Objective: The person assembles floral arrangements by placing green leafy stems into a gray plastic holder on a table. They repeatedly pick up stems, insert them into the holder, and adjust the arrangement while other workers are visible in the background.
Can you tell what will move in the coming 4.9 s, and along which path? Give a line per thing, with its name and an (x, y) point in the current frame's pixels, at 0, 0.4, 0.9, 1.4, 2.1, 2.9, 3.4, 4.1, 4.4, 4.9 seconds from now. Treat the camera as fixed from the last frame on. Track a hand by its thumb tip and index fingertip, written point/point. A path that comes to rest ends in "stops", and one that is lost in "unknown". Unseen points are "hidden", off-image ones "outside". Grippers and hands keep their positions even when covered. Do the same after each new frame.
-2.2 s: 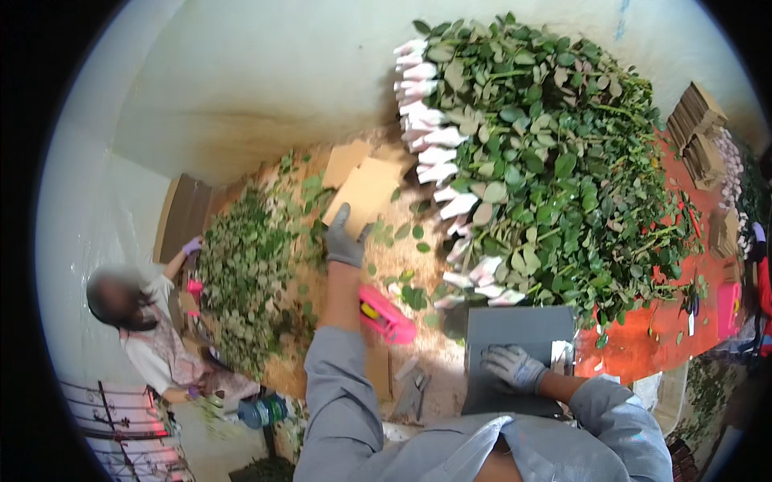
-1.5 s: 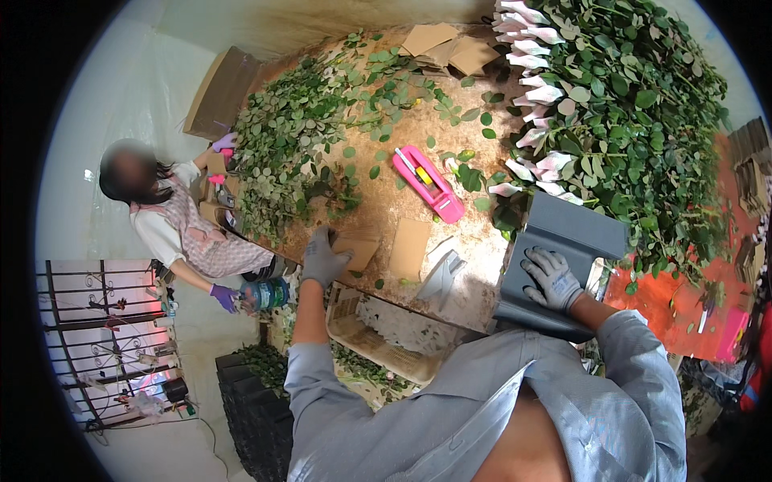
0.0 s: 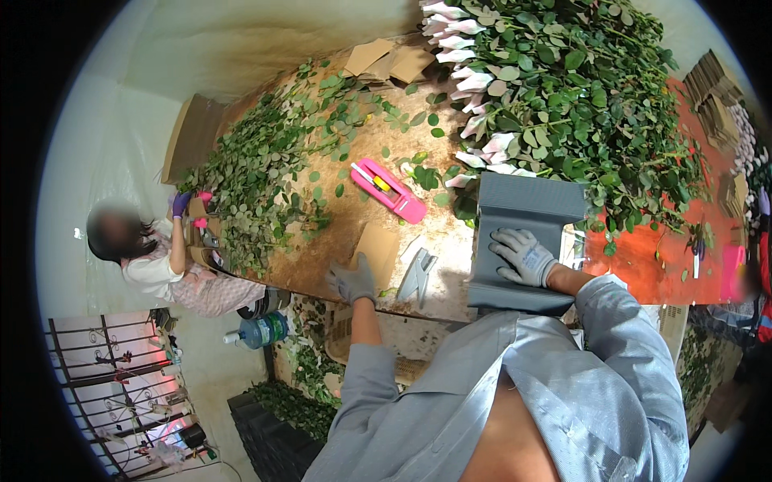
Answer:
brown cardboard piece: (374, 255) (373, 252) (397, 228) (467, 238) (490, 230) (499, 251) (501, 253) (499, 251) (493, 249) (491, 250)
left hand: (365, 254)/(329, 259) (382, 263)/(351, 241) (457, 265)/(450, 232) (451, 250)/(465, 233) (507, 256)/(527, 240) (465, 278)/(481, 261) (470, 278)/(482, 259) (463, 276)/(479, 259) stops
right hand: (504, 272)/(496, 247) (499, 273)/(491, 249) (486, 270)/(478, 239) (481, 260)/(486, 230) (495, 234)/(500, 213) (506, 240)/(519, 248) (507, 242)/(520, 254) (509, 243)/(516, 244) (503, 240)/(510, 239) (502, 240)/(511, 240)

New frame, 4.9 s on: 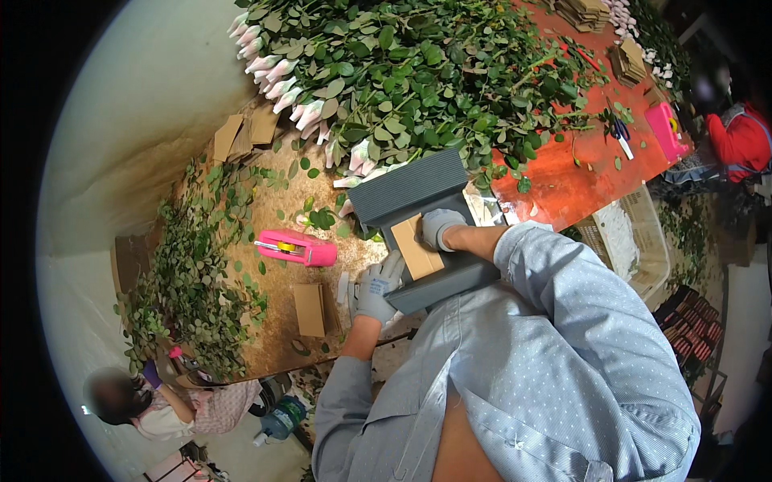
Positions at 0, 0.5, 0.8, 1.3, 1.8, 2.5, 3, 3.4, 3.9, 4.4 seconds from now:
leafy pink rose stem: hidden hidden hidden hidden (444, 122) outside (535, 58) (524, 47) (560, 27) (513, 186)
white foam bud sleeve: hidden hidden hidden hidden hidden outside (487, 43) (467, 63) outside (399, 236)
left hand: (399, 286)/(402, 260) (404, 266)/(405, 252) (421, 273)/(416, 254) (419, 274)/(417, 255) stops
right hand: (418, 235)/(429, 229) (416, 239)/(427, 230) (417, 239)/(426, 230) (421, 112)/(416, 108) (440, 141)/(440, 139) outside (533, 34)/(523, 20) (517, 24)/(499, 11) (556, 5)/outside (460, 214)/(460, 204)

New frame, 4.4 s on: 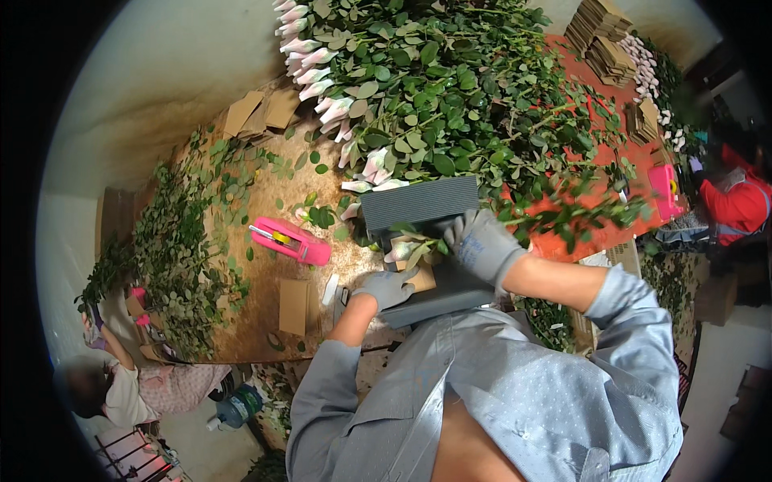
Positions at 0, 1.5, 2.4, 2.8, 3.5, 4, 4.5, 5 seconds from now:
leafy pink rose stem: (519, 223) (442, 233) (493, 245) (501, 247) (499, 267) (497, 259) (500, 258) (510, 253)
white foam bud sleeve: (399, 251) (406, 256) (404, 255) (404, 255) (410, 293) (365, 315) (356, 394) hidden
left hand: (412, 288)/(414, 270) (412, 292)/(414, 276) (410, 285)/(411, 269) (410, 289)/(412, 273) (402, 296)/(398, 291) (349, 317)/(347, 313) (334, 393)/(330, 379) (425, 316)/(423, 292)
right hand: (464, 240)/(466, 231) (383, 472)/(338, 465) (358, 434)/(327, 392) (423, 268)/(418, 247) (430, 285)/(413, 275) (424, 282)/(415, 279) (421, 286)/(414, 282) (421, 285)/(412, 276)

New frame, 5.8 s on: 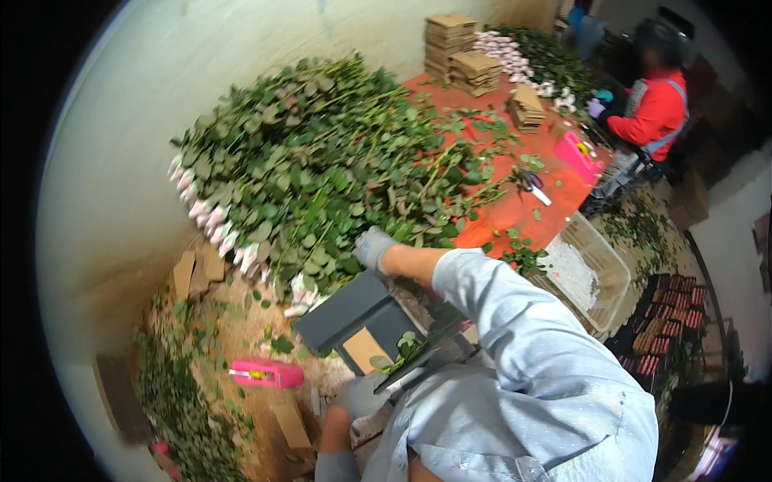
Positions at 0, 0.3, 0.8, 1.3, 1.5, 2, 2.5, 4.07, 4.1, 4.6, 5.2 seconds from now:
leafy pink rose stem: hidden hidden (335, 196) (368, 156) (356, 159) (377, 159) (388, 211) (453, 313) stops
white foam bud sleeve: hidden hidden hidden (281, 255) (264, 252) hidden hidden (376, 368) (376, 368) (379, 370) (326, 373)
left hand: (389, 392)/(384, 382) (386, 392)/(382, 385) (380, 391)/(378, 384) (382, 391)/(380, 386) (383, 391)/(380, 386) (383, 393)/(380, 385) (381, 392)/(377, 386) (397, 396)/(389, 379) (395, 396)/(387, 378) (368, 373)/(361, 373) (373, 397)/(363, 372)
right hand: (377, 264)/(369, 257) (368, 258)/(368, 253) (345, 229)/(341, 216) (359, 174)/(361, 167) (350, 185)/(350, 177) (369, 173)/(371, 162) (366, 250)/(369, 239) (387, 358)/(374, 354) (388, 358)/(374, 354) (388, 356)/(373, 353) (382, 360)/(374, 355)

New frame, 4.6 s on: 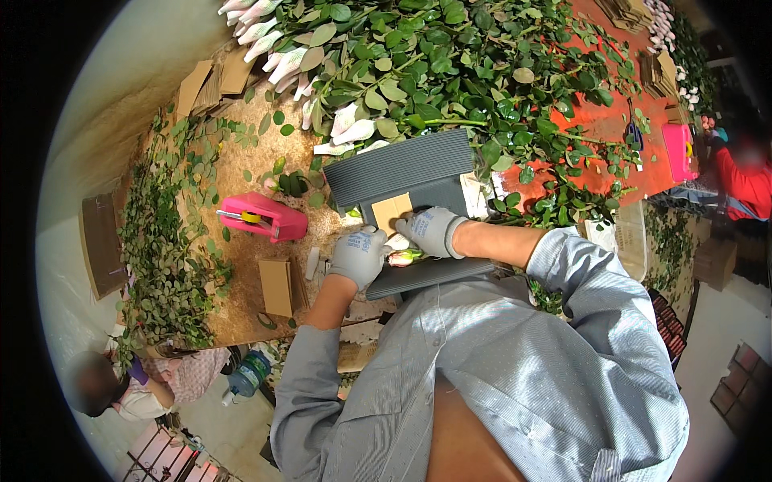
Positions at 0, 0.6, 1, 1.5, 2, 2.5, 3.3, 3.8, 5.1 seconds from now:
leafy pink rose stem: hidden hidden hidden hidden (471, 112) (503, 63) (498, 191) (496, 211) (496, 213)
white foam bud sleeve: (394, 243) (335, 233) (318, 231) stops
white foam bud sleeve: hidden hidden hidden hidden (353, 130) (340, 22) (389, 220) (385, 230) (332, 256)
left hand: (387, 249)/(379, 246) (390, 287)/(386, 249) (408, 299)/(413, 260) (410, 294)/(409, 246) (406, 287)/(400, 244) (411, 286)/(403, 242) (418, 290)/(410, 249) (409, 293)/(410, 246) (396, 259)/(403, 242)
right hand: (417, 237)/(400, 226) (408, 239)/(401, 228) (402, 246)/(399, 235) (412, 243)/(400, 233) (474, 119)/(471, 106) (517, 75)/(517, 60) (492, 209)/(493, 202) (407, 230)/(400, 218) (411, 232)/(401, 216)

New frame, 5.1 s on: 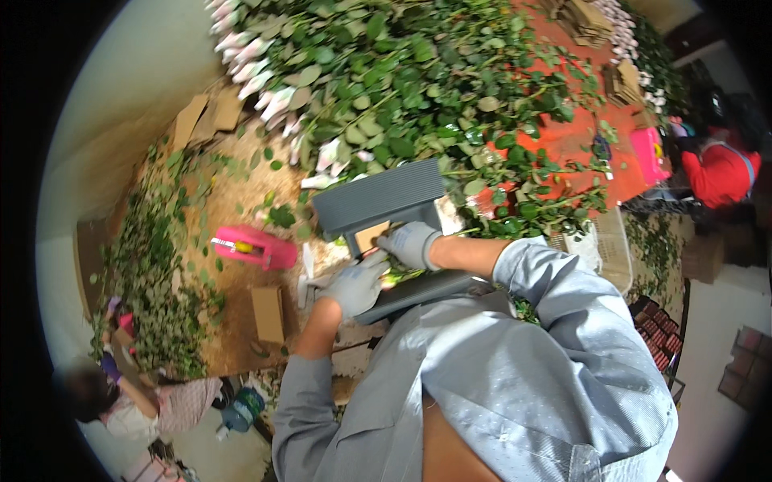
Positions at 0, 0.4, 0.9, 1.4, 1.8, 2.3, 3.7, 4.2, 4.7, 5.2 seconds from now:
leafy pink rose stem: hidden (466, 148) (475, 126) (470, 211) (466, 215) (460, 221) stops
leafy pink rose stem: hidden hidden hidden hidden hidden hidden hidden (426, 139) (438, 123) (474, 30)
left hand: (380, 283)/(387, 267) (383, 285)/(378, 276) (384, 283)/(378, 272) (377, 281)/(388, 266) (377, 282)/(388, 268) (376, 281)/(385, 266) (367, 280)/(373, 264) (365, 277)/(376, 254) stops
right hand: (393, 258)/(383, 244) (463, 156)/(458, 141) (478, 140)/(472, 121) (477, 216)/(469, 207) (434, 233)/(429, 221) (393, 241)/(380, 230) (378, 244)/(359, 223) (429, 164)/(422, 151) (439, 142)/(434, 134) (480, 63)/(488, 53)

